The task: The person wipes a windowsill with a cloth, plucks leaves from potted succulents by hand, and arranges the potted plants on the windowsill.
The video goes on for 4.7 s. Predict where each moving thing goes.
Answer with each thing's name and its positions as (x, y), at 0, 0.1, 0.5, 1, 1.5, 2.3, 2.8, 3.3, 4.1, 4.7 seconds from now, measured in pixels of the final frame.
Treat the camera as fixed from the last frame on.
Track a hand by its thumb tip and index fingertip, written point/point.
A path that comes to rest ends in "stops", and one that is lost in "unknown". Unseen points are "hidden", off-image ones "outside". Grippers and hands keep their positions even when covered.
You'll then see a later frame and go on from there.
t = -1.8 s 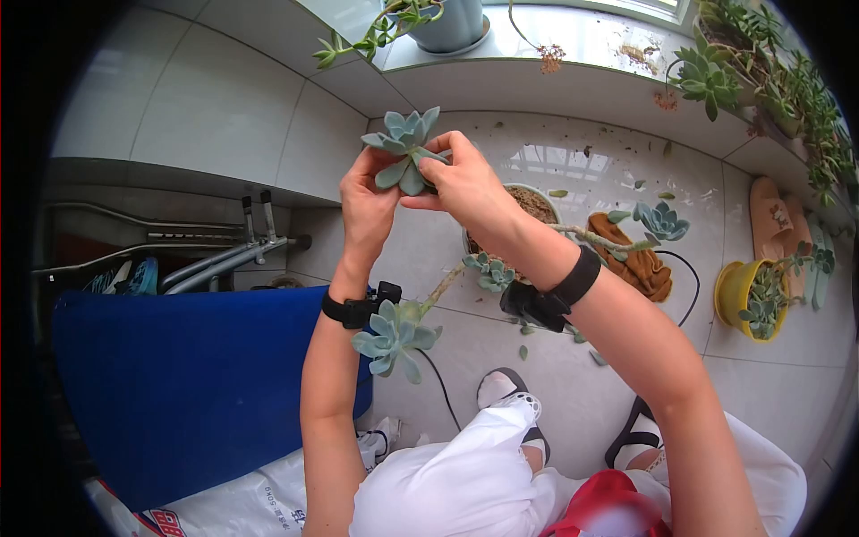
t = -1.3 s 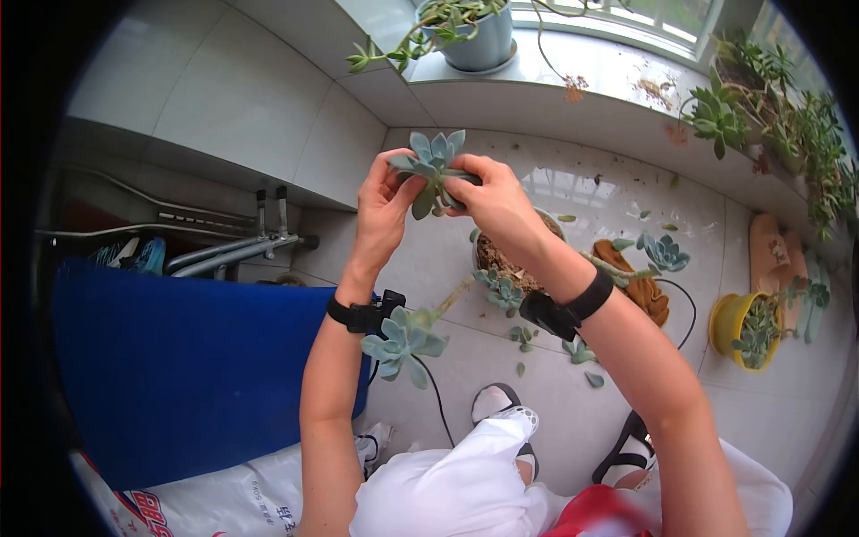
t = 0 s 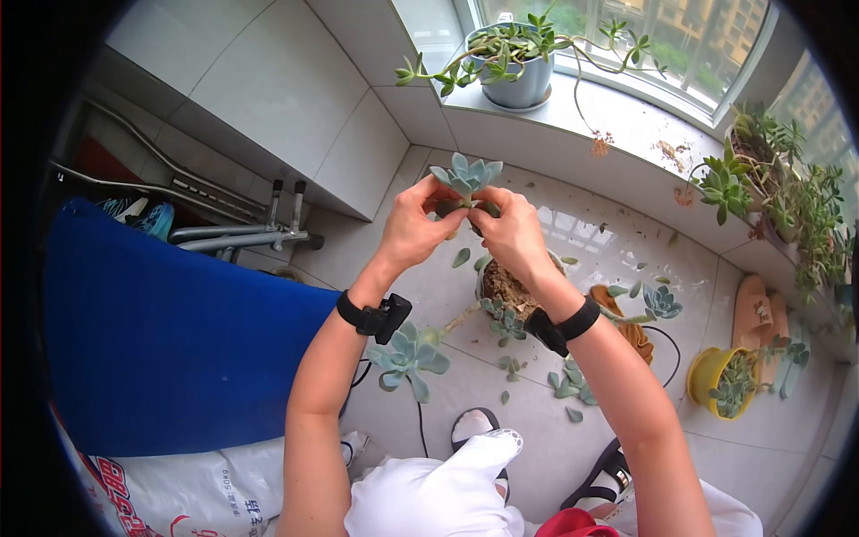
small bunch of succulent leaves: (447, 209) (439, 204) (436, 220) (420, 249) hidden hidden hidden hidden hidden hidden
handful of succulent leaves: hidden hidden hidden hidden hidden hidden hidden (449, 368) (460, 349) (473, 338)
left hand: (465, 211)/(465, 191) (460, 208)/(461, 190) (451, 199)/(461, 193) (429, 260)/(436, 245) (457, 236)/(451, 213) (443, 368)/(434, 338) (412, 360)/(398, 338) (407, 354)/(404, 335) (410, 359)/(402, 337) (414, 358)/(404, 339)
right hand: (474, 211)/(473, 200) (472, 211)/(474, 201) (475, 210)/(474, 197) (492, 355)/(482, 346) (513, 422)/(507, 416) (464, 371)/(468, 327) (435, 368)/(416, 320) (439, 378)/(442, 345) (450, 348)/(435, 340) (454, 339)/(450, 327)

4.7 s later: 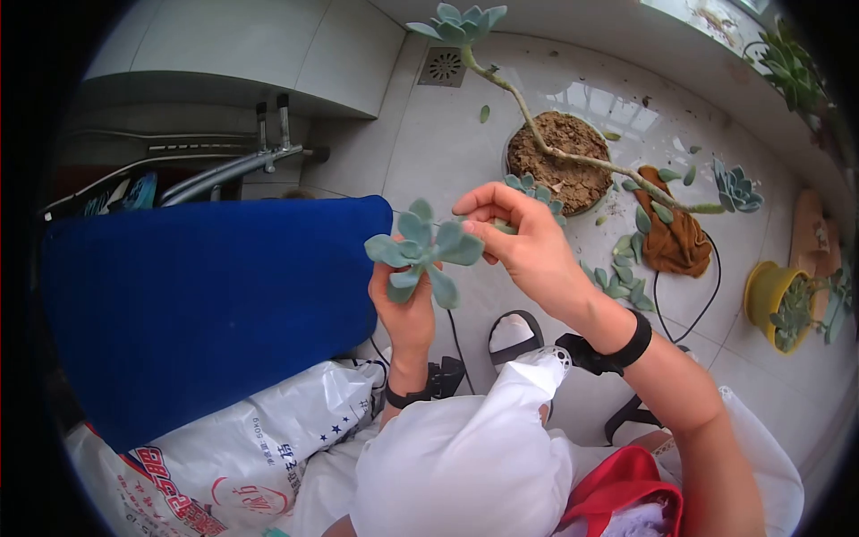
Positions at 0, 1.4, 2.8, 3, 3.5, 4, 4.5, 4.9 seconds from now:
handful of succulent leaves: (494, 228) hidden hidden hidden (444, 265) (438, 268) (437, 258) (436, 250)
left hand: (425, 261)/(409, 239) (432, 271)/(402, 265) (430, 263)/(416, 256) (434, 266)/(414, 254) (427, 290)/(377, 228) (408, 289)/(381, 244) (435, 318)/(425, 303) (423, 271)/(404, 250)
right hand: (468, 231)/(464, 216) (427, 210)/(405, 205) (427, 325)/(449, 265) (424, 301)/(450, 254) (451, 219)/(429, 226) (453, 237)/(432, 238) (443, 240)/(428, 238) (441, 239)/(431, 224)

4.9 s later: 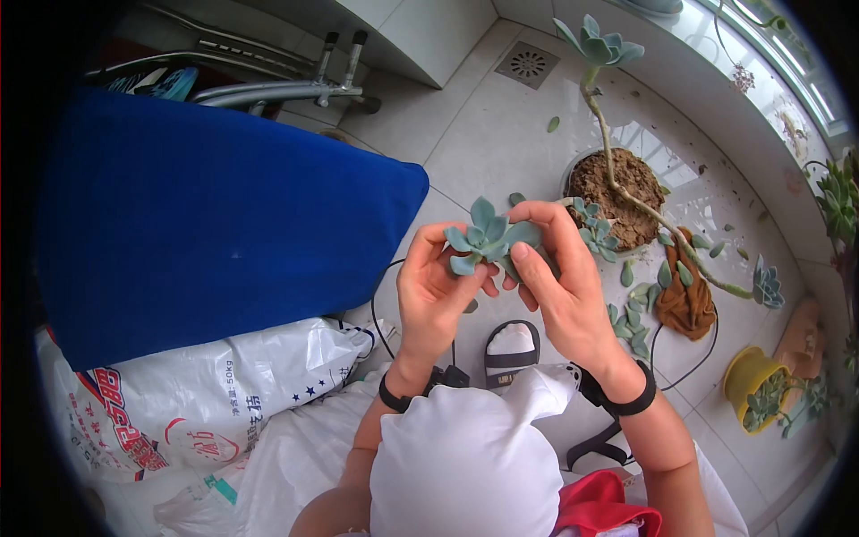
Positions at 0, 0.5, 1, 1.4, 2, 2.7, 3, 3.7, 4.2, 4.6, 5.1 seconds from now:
long-stemmed succulent in pale green pot: (613, 200) (613, 200) (613, 200) (613, 200) (613, 200) (613, 200) (613, 200) (613, 200) (610, 195) (575, 162) (565, 159)
handful of succulent leaves: (532, 258) hidden hidden hidden (503, 285) (579, 313) stops
left hand: (490, 268)/(472, 238) (492, 259)/(472, 230) (489, 261)/(474, 246) (487, 254)/(472, 237) (480, 244)/(464, 226) (500, 233)/(481, 197) (553, 277)/(545, 243) (574, 225)/(573, 211) (566, 220)/(570, 220) (534, 194)/(538, 192) (534, 194)/(527, 180)
right hand: (523, 243)/(513, 224) (509, 225)/(507, 205) (484, 186)/(478, 203) (482, 195)/(480, 217) (503, 281)/(508, 278) (612, 365)/(610, 347) (645, 426)/(635, 417) outside (563, 536)/(560, 514) (592, 516)/(588, 495) (614, 516)/(607, 492)

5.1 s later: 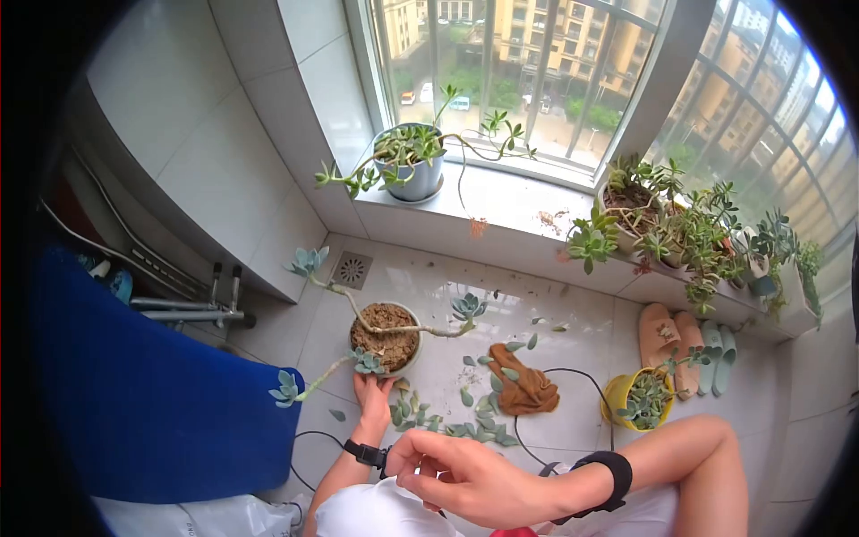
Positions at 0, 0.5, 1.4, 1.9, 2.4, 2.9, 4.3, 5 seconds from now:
brown cloth: (521, 384) (521, 384) (521, 384) (521, 384) (521, 384) (552, 391) (527, 185) (506, 192)
left hand: (373, 368)/(367, 359) (365, 373)/(362, 363) (413, 445)/(415, 429) (436, 428)/(440, 414) (464, 437)/(470, 428) (542, 393)/(538, 387) (526, 180)/(512, 167) (532, 188)/(516, 168)
right hand: (412, 485)/(402, 476) (246, 481)/(220, 456) unknown

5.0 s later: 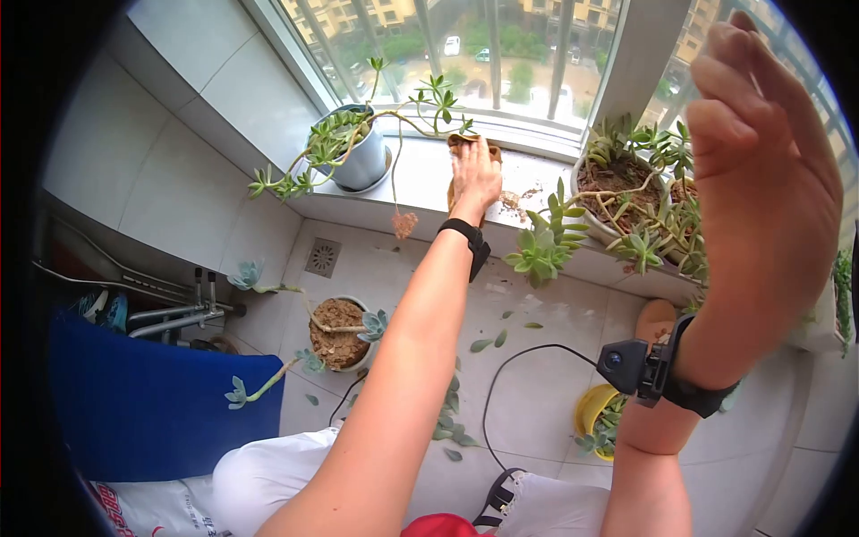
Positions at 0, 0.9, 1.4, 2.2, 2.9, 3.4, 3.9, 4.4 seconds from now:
brown cloth: (466, 168) (519, 285) (484, 381) (483, 385) (456, 367) (473, 205) (487, 197) (489, 187)
left hand: (496, 161)/(479, 137) (514, 255)/(532, 248) (468, 283)/(486, 269) (441, 321)/(427, 316) (477, 326)/(459, 313) (477, 197)/(456, 177) (501, 157)/(471, 133) (462, 134)/(444, 118)

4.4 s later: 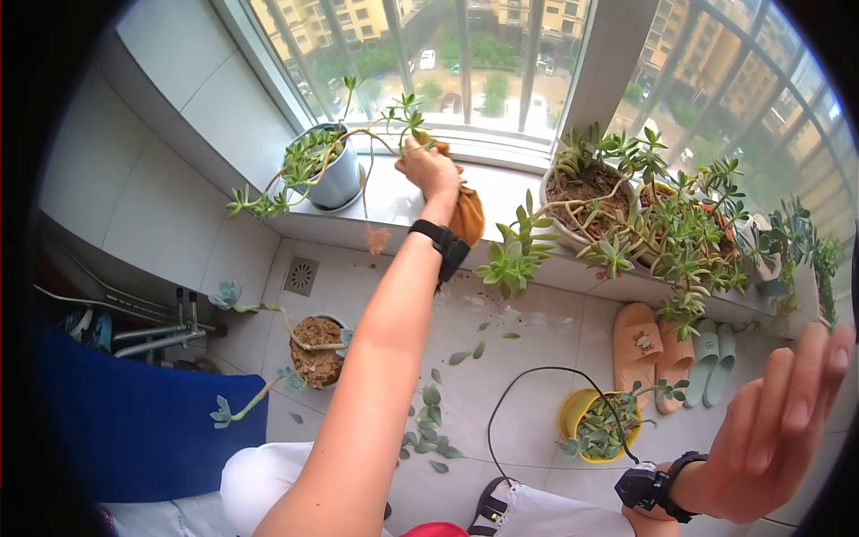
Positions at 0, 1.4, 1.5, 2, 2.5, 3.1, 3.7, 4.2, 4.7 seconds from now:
brown cloth: (460, 201) (473, 197) (472, 198) (465, 205) (455, 235) (429, 180) (482, 251) (434, 201) (398, 197)
left hand: (433, 151)/(415, 135) (534, 192)/(557, 173) (536, 193)/(556, 175) (517, 222)/(540, 216) (478, 241)/(500, 246) (464, 163)/(445, 148) (491, 259)/(504, 249) (427, 188)/(420, 170) (422, 164)/(408, 151)
right hand: (823, 394)/(841, 334) (785, 394)/(821, 302) (785, 396)/(830, 302) (751, 386)/(709, 372) (709, 499)/(624, 436) unknown

